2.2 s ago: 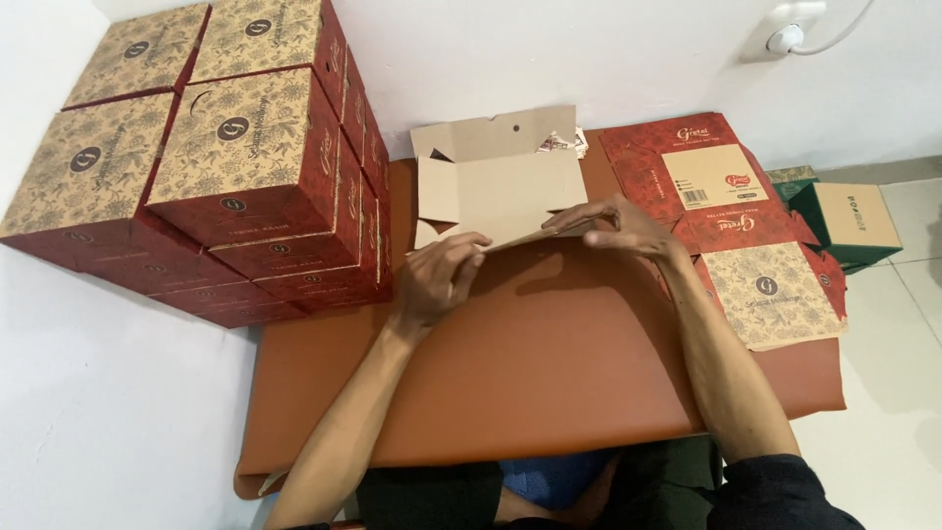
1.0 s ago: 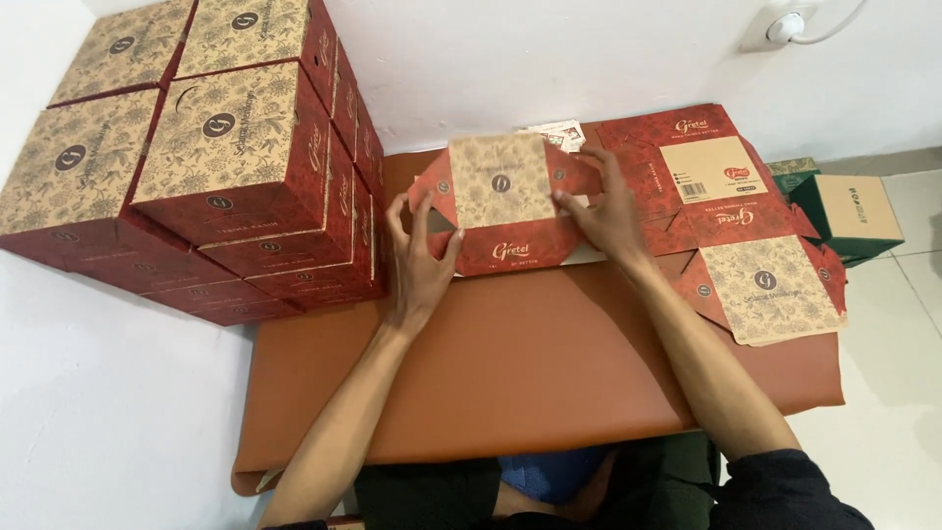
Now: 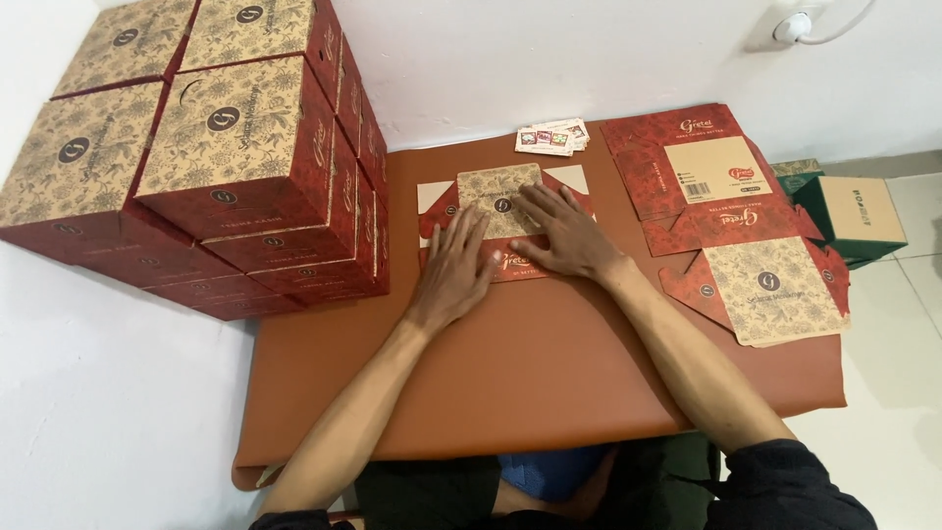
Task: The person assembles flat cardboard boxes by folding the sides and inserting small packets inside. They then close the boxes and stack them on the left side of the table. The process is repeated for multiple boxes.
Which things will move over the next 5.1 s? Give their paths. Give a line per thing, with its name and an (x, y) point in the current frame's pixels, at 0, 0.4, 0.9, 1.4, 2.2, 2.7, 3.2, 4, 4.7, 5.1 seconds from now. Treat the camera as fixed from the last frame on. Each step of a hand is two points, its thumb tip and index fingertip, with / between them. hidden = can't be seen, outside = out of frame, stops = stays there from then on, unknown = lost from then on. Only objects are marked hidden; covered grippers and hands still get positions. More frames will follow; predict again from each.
red and tan flat cardboard box blank: (503, 224) (503, 223) (501, 224) (503, 222) (505, 226) (506, 243) stops
left hand: (495, 255)/(489, 219) (509, 262)/(492, 224) (488, 241)/(472, 209) (479, 249)/(442, 193) (442, 227)/(460, 245) (477, 254)/(470, 251) (496, 242)/(477, 239) (499, 238)/(479, 203) stops
right hand: (511, 245)/(510, 199) (502, 263)/(508, 205) (522, 229)/(520, 188) (537, 237)/(532, 179) (567, 217)/(547, 223) (523, 246)/(529, 241) (508, 252)/(501, 227) (497, 254)/(503, 203) (504, 237)/(507, 202) (504, 241)/(506, 201)

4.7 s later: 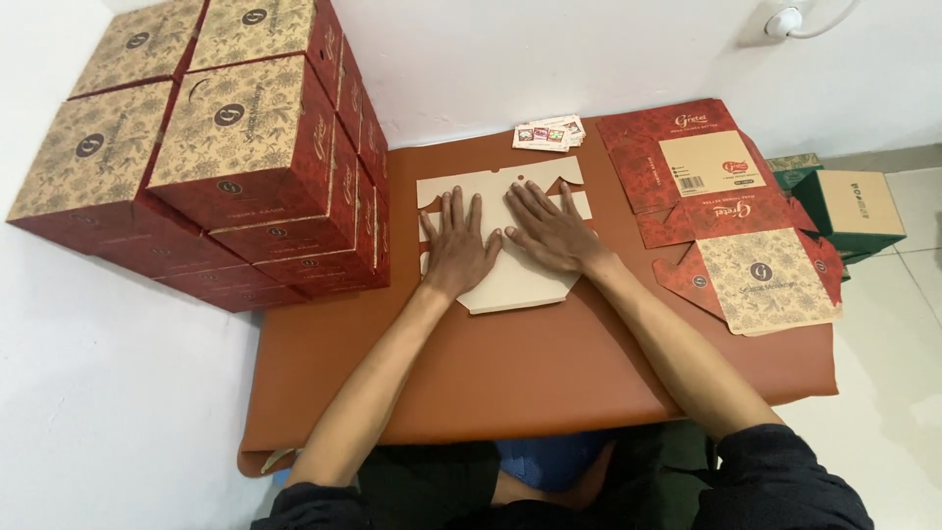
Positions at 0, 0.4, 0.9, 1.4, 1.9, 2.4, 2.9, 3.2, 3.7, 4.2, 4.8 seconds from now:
red and tan flat cardboard box blank: (505, 233) (506, 230) (506, 232) (504, 234) (488, 240) (505, 284) (493, 261) (490, 253) (494, 247) stops
left hand: (497, 233)/(477, 199) (498, 231)/(478, 197) (486, 221)/(468, 203) (497, 232)/(472, 206) (481, 239)/(487, 215) (506, 277)/(544, 279) (506, 247)/(529, 250) (484, 230)/(503, 235) (514, 275)/(519, 243) (521, 270)/(526, 238) (518, 268)/(528, 238)
right hand: (502, 230)/(505, 196) (501, 233)/(504, 196) (537, 204)/(535, 180) (524, 208)/(522, 189) (521, 222)/(535, 224) (518, 231)/(511, 219) (530, 246)/(520, 204) (540, 203)/(535, 176) (548, 185)/(557, 184) (563, 203)/(599, 224) (530, 264)/(522, 261)

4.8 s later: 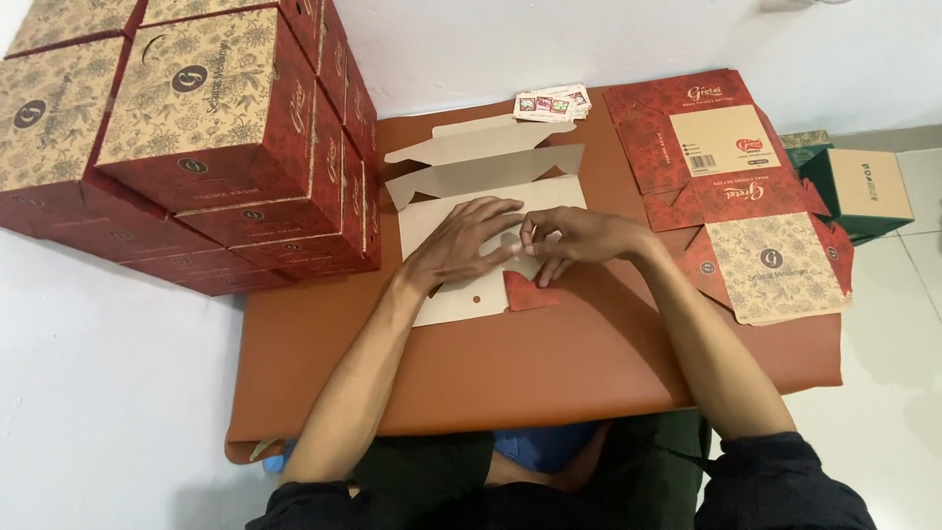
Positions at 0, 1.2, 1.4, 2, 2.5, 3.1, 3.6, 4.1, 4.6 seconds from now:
red and tan flat cardboard box blank: (493, 225) (490, 222) (491, 221) (491, 220) (489, 220) (493, 219) (495, 219) (493, 205) (487, 205)
left hand: (517, 254)/(528, 221) (457, 236)/(435, 257) (459, 226)/(458, 246) (451, 290)/(439, 263) (446, 305)/(484, 263) (412, 310)/(433, 286) (479, 324)/(481, 275) (487, 277)/(491, 265) (489, 235)/(490, 208)
right hand: (530, 250)/(521, 246) (473, 238)/(470, 216) (477, 235)/(473, 217) (468, 277)/(466, 222) (525, 220)/(513, 251) (586, 239)/(571, 261) (576, 304)/(528, 248) (551, 260)/(538, 257) (504, 224)/(500, 201)

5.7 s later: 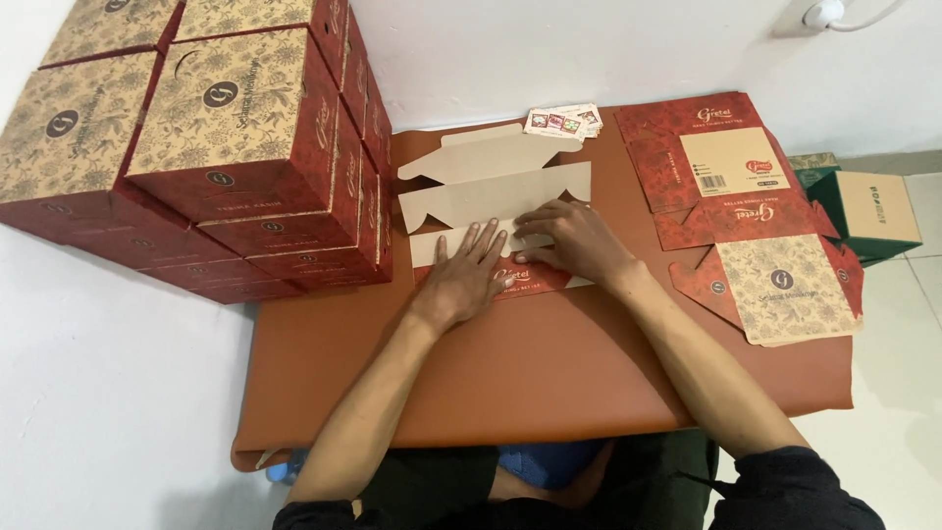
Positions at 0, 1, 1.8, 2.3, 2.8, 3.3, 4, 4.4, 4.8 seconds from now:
red and tan flat cardboard box blank: (500, 221) (509, 226) (514, 225) (514, 249) stops
left hand: (511, 279)/(505, 236) (512, 281)/(511, 235) (531, 279)/(532, 266) (519, 305)/(534, 279) (516, 283)/(514, 232) (451, 236)/(449, 233) (453, 209)/(451, 230) (459, 207)/(468, 212) (471, 240)/(470, 222)
right hand: (520, 258)/(520, 236) (567, 209)/(578, 203) (574, 229)/(576, 211) (573, 194)/(572, 178) (541, 241)/(535, 226) (562, 289)/(534, 252) (522, 266)/(522, 242) (523, 266)/(513, 225) (523, 266)/(511, 247)

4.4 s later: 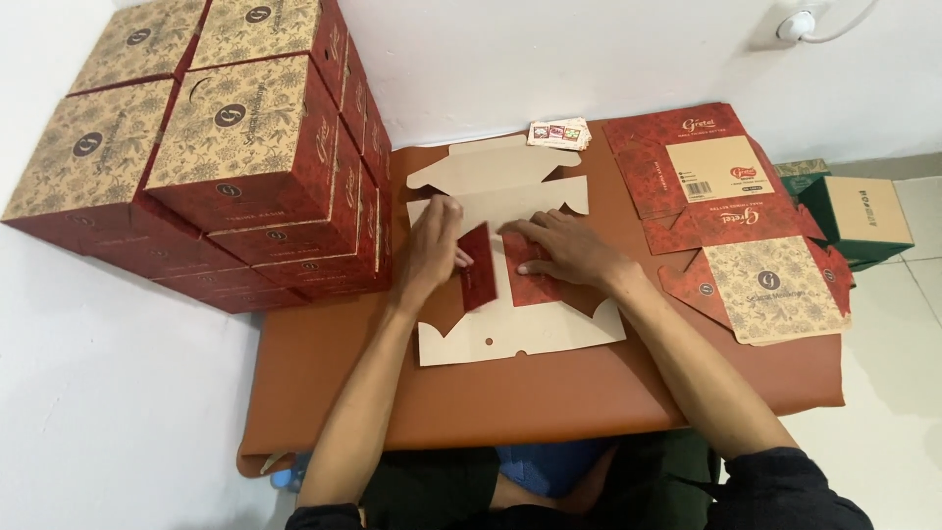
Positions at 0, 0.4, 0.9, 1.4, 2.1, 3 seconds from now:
left hand: (453, 214)/(462, 220) (466, 247)/(465, 230) (460, 278)/(456, 270) (461, 317)/(457, 292) (474, 338)/(474, 273) (469, 325)/(495, 267)
right hand: (518, 271)/(508, 232) (517, 271)/(506, 253) (518, 269)/(504, 253) (518, 269)/(505, 253) (545, 204)/(561, 158) (620, 149)/(617, 125)

